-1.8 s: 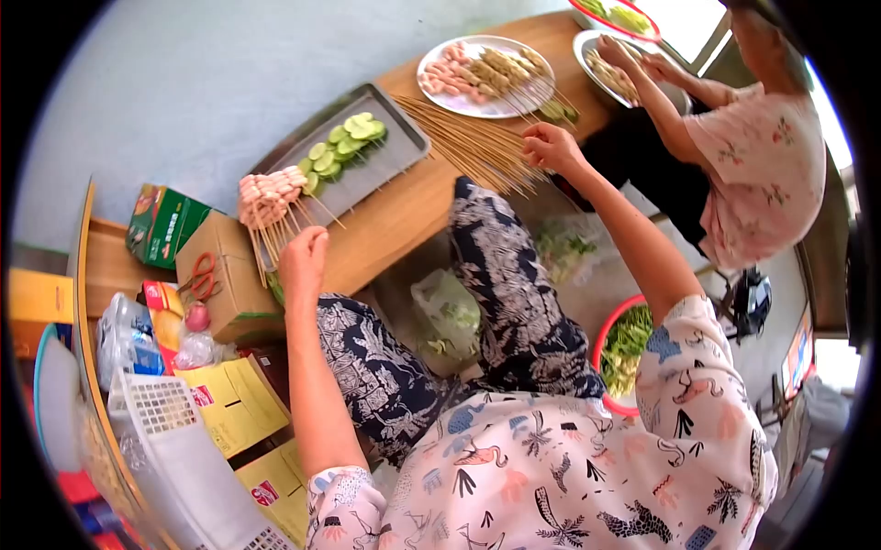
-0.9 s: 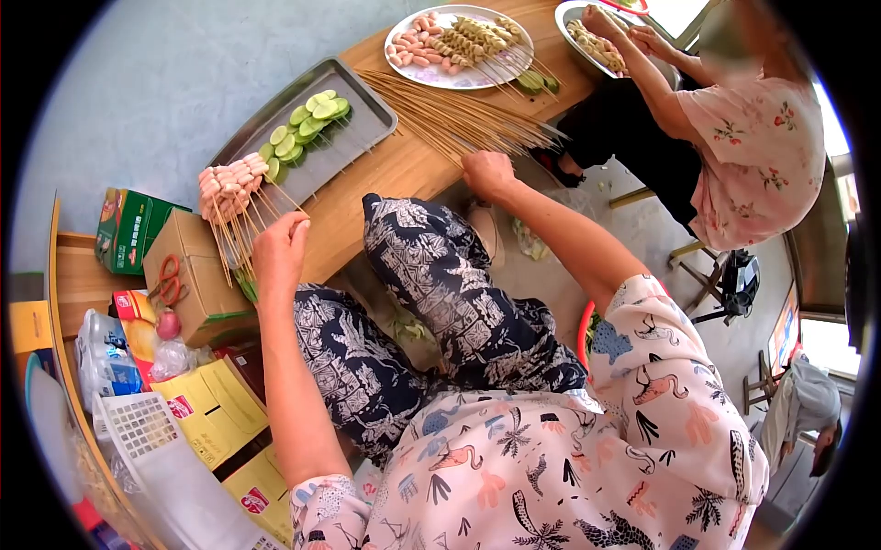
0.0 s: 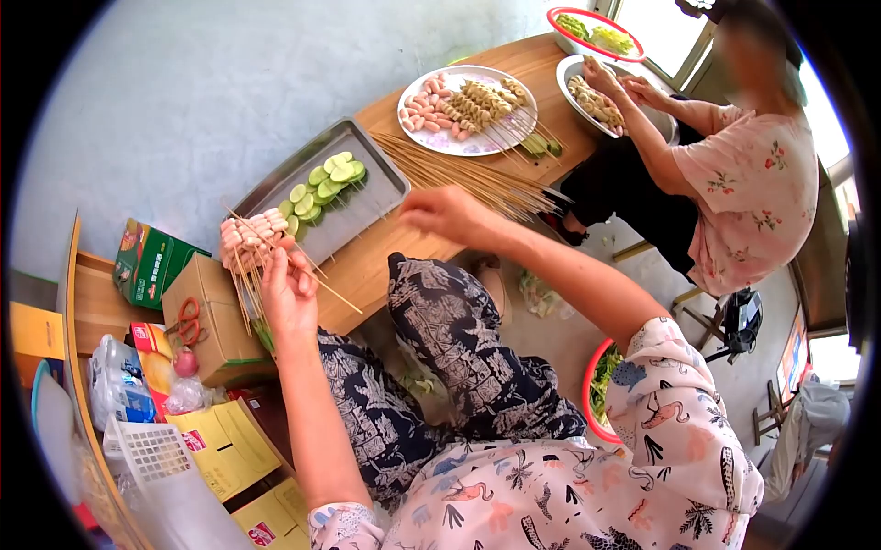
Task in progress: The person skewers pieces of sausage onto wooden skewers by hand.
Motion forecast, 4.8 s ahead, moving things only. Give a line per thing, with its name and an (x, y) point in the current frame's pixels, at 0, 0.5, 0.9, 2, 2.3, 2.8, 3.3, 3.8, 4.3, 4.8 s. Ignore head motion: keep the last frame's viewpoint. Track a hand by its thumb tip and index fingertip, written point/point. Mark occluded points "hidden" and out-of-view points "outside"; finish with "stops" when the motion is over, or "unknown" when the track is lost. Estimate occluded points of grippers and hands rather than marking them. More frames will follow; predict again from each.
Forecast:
wooden skewer: (300, 267) (317, 277) (320, 258) (331, 248) (342, 284) (353, 337) (355, 330) stops
small pink sausage: hidden hidden (414, 106) (411, 124) (360, 128) (331, 202) (334, 202) (332, 207) (330, 213) (330, 217)
left hand: (276, 250)/(289, 241) (300, 259)/(312, 252) (308, 249)/(323, 246) (332, 248)/(346, 246) (340, 284)/(356, 279) (354, 348)/(373, 340) (354, 338)/(374, 330) stops
right hand: (407, 220)/(409, 218) (454, 148)/(455, 126) (406, 113)/(407, 99) (418, 116)/(414, 115) (366, 125)/(357, 118) (339, 195)/(328, 195) (340, 193)/(326, 196) (339, 197)/(324, 201) stops

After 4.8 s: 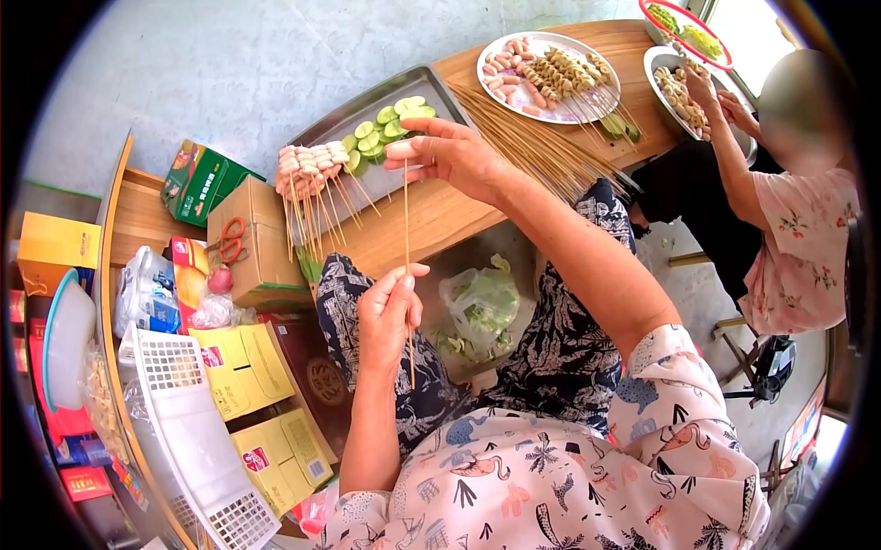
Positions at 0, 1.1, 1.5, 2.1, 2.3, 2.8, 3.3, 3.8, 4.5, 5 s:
wooden skewer: (407, 267) (407, 265) (406, 262) (403, 257) (398, 254) (387, 249) (351, 230) (360, 212) (372, 212) (375, 231)
small pink sausage: (402, 148) (401, 150) (400, 153) (397, 175) (389, 196) (379, 195) (328, 174) (347, 160) (363, 157) (369, 171)
left hand: (409, 277)/(425, 270) (409, 278)/(422, 272) (407, 278)/(419, 271) (406, 278)/(416, 270) (401, 268)/(411, 262) (396, 264)/(398, 254) (351, 236)/(365, 230) (358, 217)/(373, 215) (371, 217)/(385, 214) (373, 237)/(391, 236)
right hand: (415, 136)/(401, 129) (408, 143)/(389, 143) (406, 146)/(386, 151) (399, 173)/(385, 180) (392, 197)/(379, 201) (392, 198)/(368, 186) (406, 178)/(393, 172) (529, 108)/(530, 102) (536, 106)/(524, 77) (429, 84)/(422, 85)

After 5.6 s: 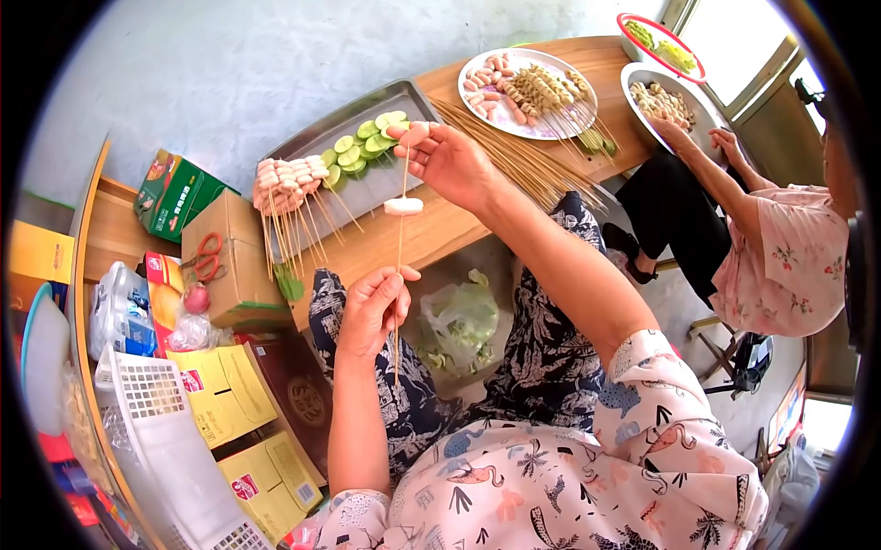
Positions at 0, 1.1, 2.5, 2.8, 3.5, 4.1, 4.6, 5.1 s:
wooden skewer: (399, 265) hidden (400, 266) (397, 265) (390, 262) (389, 261) (396, 247) (400, 248)
small pink sausage: (403, 206) hidden (401, 206) (397, 205) (386, 203) (385, 211) (396, 216) (402, 215)
small pink sausage: (412, 135) (412, 137) (403, 149) (401, 152) (385, 187) (384, 195) (395, 199) (402, 199)
right hand: (430, 122)/(410, 123) (431, 120)/(407, 124) (420, 132)/(394, 133) (418, 136)/(389, 137) (403, 167)/(368, 173) (413, 159)/(400, 170) (487, 110)/(495, 111) (480, 105)/(484, 106)

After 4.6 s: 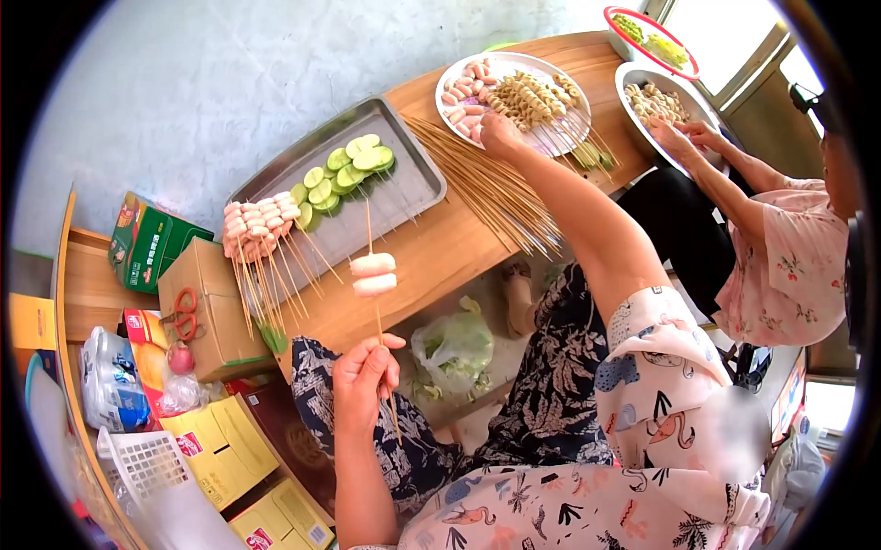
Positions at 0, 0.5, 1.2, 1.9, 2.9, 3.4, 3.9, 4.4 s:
wooden skewer: (379, 322) (384, 322) (389, 330) stops
small pink sausage: (374, 285) (381, 283) (387, 285) (393, 288) (391, 287) stops
small pink sausage: (372, 264) (380, 264) (386, 265) (394, 268) (392, 268) (388, 267) stops
small pink sausage: hidden (470, 118) (421, 167) (399, 187) (390, 198) (385, 201) (382, 205) (377, 218)
right hand: (470, 129)/(478, 127) (462, 124)/(466, 125) (430, 170)/(421, 145) (409, 197)/(397, 170) (401, 202)/(390, 185) (407, 184)/(371, 178) (403, 193)/(369, 185) (397, 206)/(364, 199)

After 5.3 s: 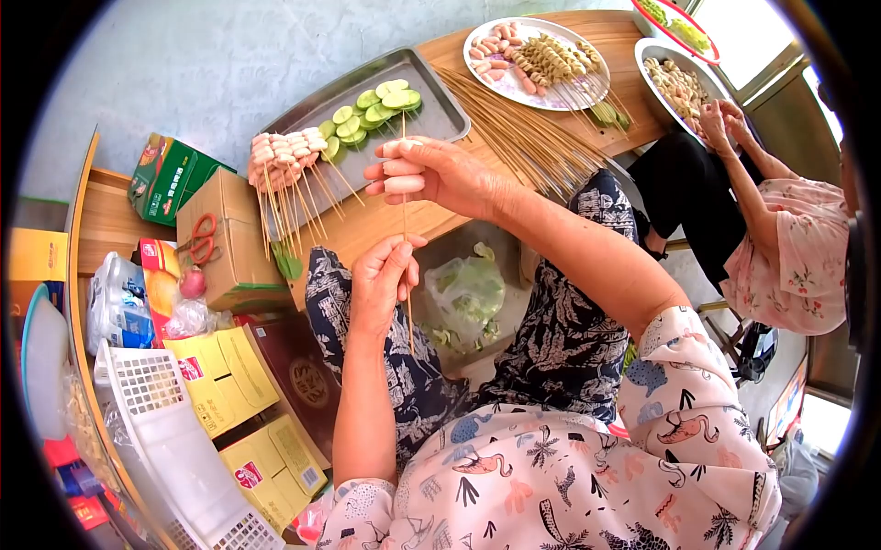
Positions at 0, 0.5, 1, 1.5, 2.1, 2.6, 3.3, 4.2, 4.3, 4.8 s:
small pink sausage: (403, 184) (403, 186) (399, 196) (400, 204) (400, 202) (408, 204) (418, 205) (412, 204) stops
small pink sausage: (403, 168) (402, 170) (398, 179) (399, 187) (399, 186) (409, 187) (419, 187) (412, 187) stops
small pink sausage: (401, 148) (401, 150) (396, 162) (398, 169) (399, 167) (409, 169) (420, 171) (414, 169) stops
small pink sausage: hidden hidden hidden hidden (493, 69) (432, 89) (424, 110) (413, 123) (411, 125) (407, 133)
right hand: (406, 142)/(382, 155) (404, 145)/(380, 155) (413, 132)/(390, 146) (493, 77)/(494, 75) (484, 70)/(482, 71) (446, 85)/(435, 81) (440, 104)/(420, 100) (423, 114)/(409, 112) (421, 118)/(407, 114) (415, 125)/(401, 125)

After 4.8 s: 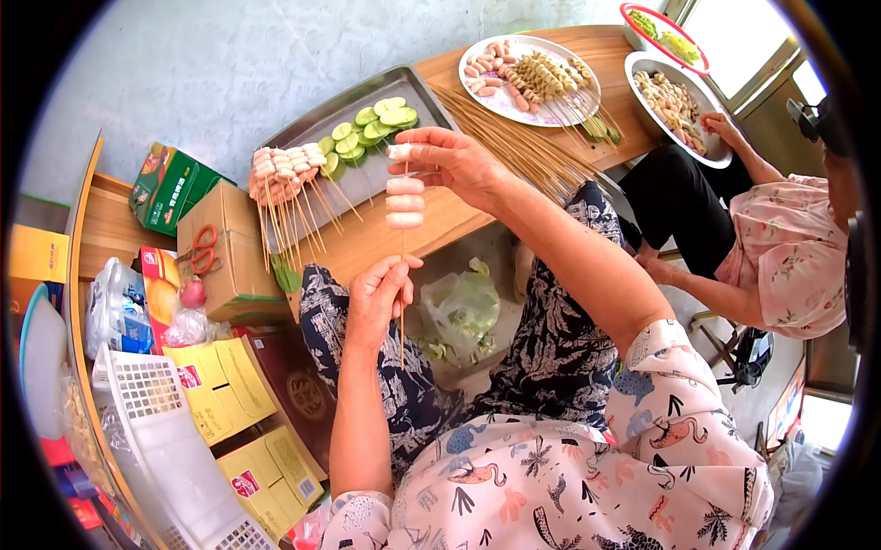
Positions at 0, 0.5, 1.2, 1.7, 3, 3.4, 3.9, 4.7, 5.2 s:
wooden skewer: (403, 254) (394, 252) (393, 251) (391, 250) (397, 235) (306, 223) (243, 230) (259, 216) hidden
small pink sausage: (405, 220) (393, 214) (390, 214) (388, 215) (387, 180) (289, 161) (231, 201) (252, 191) hidden
small pink sausage: (405, 203) (391, 198) (388, 197) (385, 196) (388, 162) (284, 144) (228, 193) (251, 182) hidden
small pink sausage: (405, 186) (391, 182) (393, 173) (383, 168) (385, 145) (279, 127) (226, 185) (249, 173) hidden
small pink sausage: (403, 151) (389, 152) (383, 151) (379, 151) (381, 127) (275, 112) (223, 178) (249, 163) hidden
right hand: (411, 143)/(397, 143) (387, 186)/(375, 194) (389, 172)/(376, 182) (375, 197)/(368, 201) (378, 181)/(369, 180) (390, 155)/(371, 161) (387, 167)/(372, 174) (383, 170)/(369, 176) (376, 170)/(365, 176)

